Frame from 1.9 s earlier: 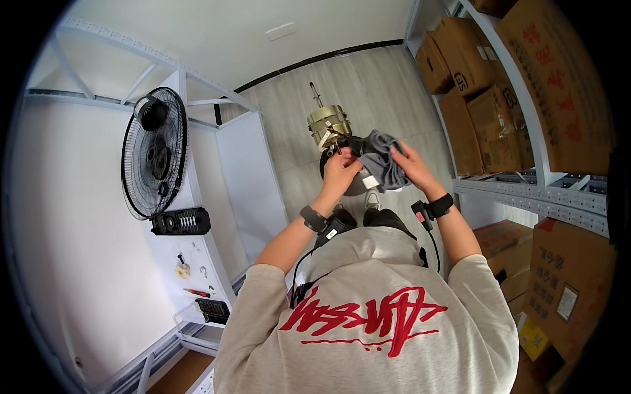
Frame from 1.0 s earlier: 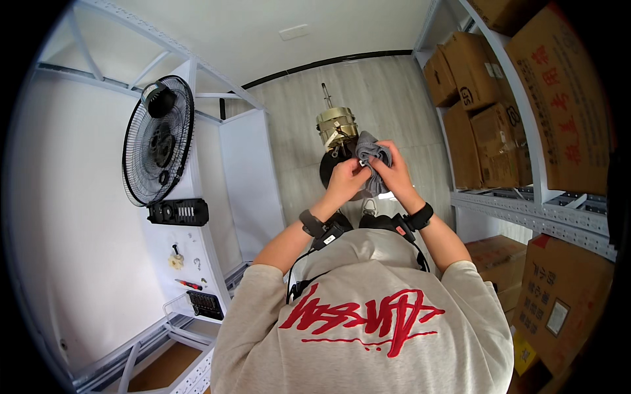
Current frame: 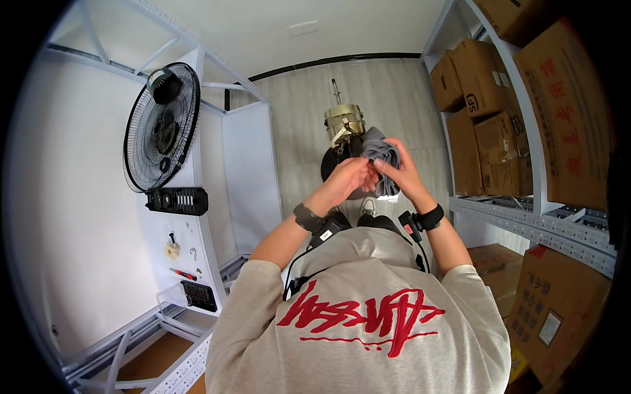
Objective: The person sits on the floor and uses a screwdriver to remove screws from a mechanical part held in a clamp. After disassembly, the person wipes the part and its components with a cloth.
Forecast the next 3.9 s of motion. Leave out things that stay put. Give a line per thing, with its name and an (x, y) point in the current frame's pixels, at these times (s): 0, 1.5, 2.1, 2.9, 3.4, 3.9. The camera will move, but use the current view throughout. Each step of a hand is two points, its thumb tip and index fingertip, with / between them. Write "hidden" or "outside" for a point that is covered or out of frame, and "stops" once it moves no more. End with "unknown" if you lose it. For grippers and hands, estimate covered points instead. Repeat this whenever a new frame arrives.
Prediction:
gray cleaning cloth: (381, 160) (353, 154) (344, 120) (325, 114) (347, 143) (319, 156)
left hand: (366, 158)/(377, 171) (340, 169)/(347, 148) (341, 124)/(329, 106) (316, 106)/(319, 100) (344, 139)/(346, 130) (312, 155)/(312, 149)
right hand: (376, 161)/(381, 146) (363, 184)/(364, 156) (366, 118)/(365, 100) (368, 117)/(368, 100) (367, 119)/(367, 102) (381, 129)/(377, 121)

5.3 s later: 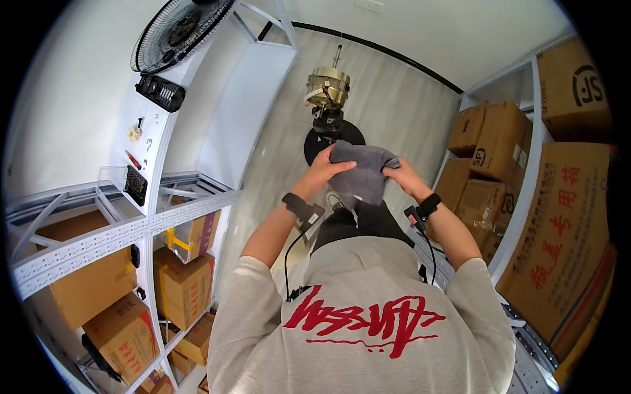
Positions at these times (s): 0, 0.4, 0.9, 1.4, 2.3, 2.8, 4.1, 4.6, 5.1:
gray cleaning cloth: (362, 170) (373, 119) (332, 128) (343, 128) (348, 129) (324, 120) (326, 115) (363, 124) (351, 108)
left hand: (352, 164)/(350, 149) (324, 146)/(307, 126) (326, 142)/(321, 131) (318, 143)/(314, 139) (310, 130)/(309, 116) (301, 127)/(308, 114) (294, 130)/(308, 114) (305, 130)/(299, 111) (309, 128)/(298, 113)
right hand: (382, 170)/(377, 163) (366, 140)/(367, 134) (338, 150)/(339, 137) (334, 152)/(341, 135) (337, 150)/(335, 136) (329, 138)/(320, 137) (325, 138)/(316, 132) (350, 144)/(354, 133) (355, 116)/(351, 106)

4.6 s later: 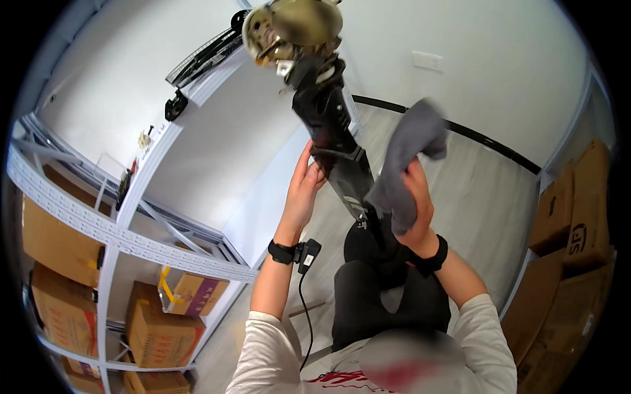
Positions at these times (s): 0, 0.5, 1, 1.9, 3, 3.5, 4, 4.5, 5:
gray cleaning cloth: (408, 160) (391, 142) (407, 112) (260, 67) (292, 84) (283, 85) (287, 13) (278, 2) outside
round black vented motor cover: (208, 46) (208, 46) (208, 46) (208, 46) (208, 46) (208, 46) (208, 46) (208, 46) (207, 68)
left hand: (308, 169)/(312, 148) (305, 154)/(299, 136) (275, 129)/(290, 116) (350, 78)/(304, 84) (370, 54)/(276, 81) (350, 52)/(256, 84) outside (230, 24)/(196, 39) (227, 61)/(192, 75)
right hand: (384, 202)/(389, 174) (397, 154)/(392, 141) (420, 94)/(404, 102) (300, 72)/(250, 67) (248, 84)/(308, 110) (248, 78)/(282, 109) outside/(275, 16) outside/(269, 4) outside

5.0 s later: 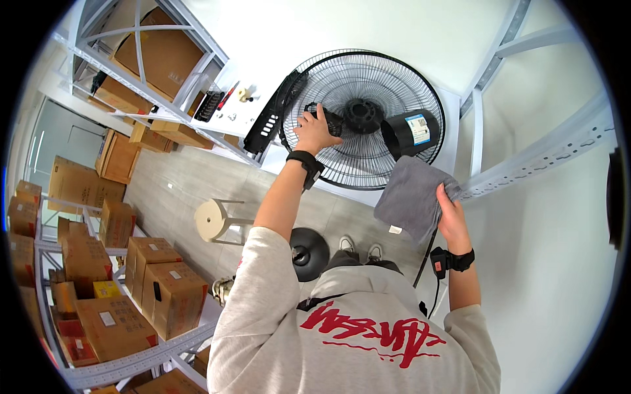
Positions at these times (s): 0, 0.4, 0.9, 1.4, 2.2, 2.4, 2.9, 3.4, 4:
gray cleaning cloth: (414, 197) (395, 132) (363, 115) (379, 100) (384, 115) (395, 125) (372, 117) (370, 128) (355, 134)
round black vented motor cover: (328, 121) (355, 119) (354, 126) (352, 134) (364, 148) (360, 147) (338, 108) (326, 93) (337, 94)
left hand: (341, 144)/(318, 105) (342, 112)/(358, 109) (330, 108)/(362, 106) (328, 111)/(363, 109) (334, 118)/(382, 128) (323, 117)/(378, 128) (307, 115)/(342, 94) (320, 114)/(347, 97) (302, 113)/(344, 96)
right hand: (439, 186)/(429, 179) (376, 168)/(388, 137) (360, 149)/(355, 114) (386, 136)/(382, 103) (389, 125)/(385, 103) (404, 126)/(397, 118) (373, 142)/(386, 107) (362, 166)/(371, 127) (375, 164)/(363, 147)

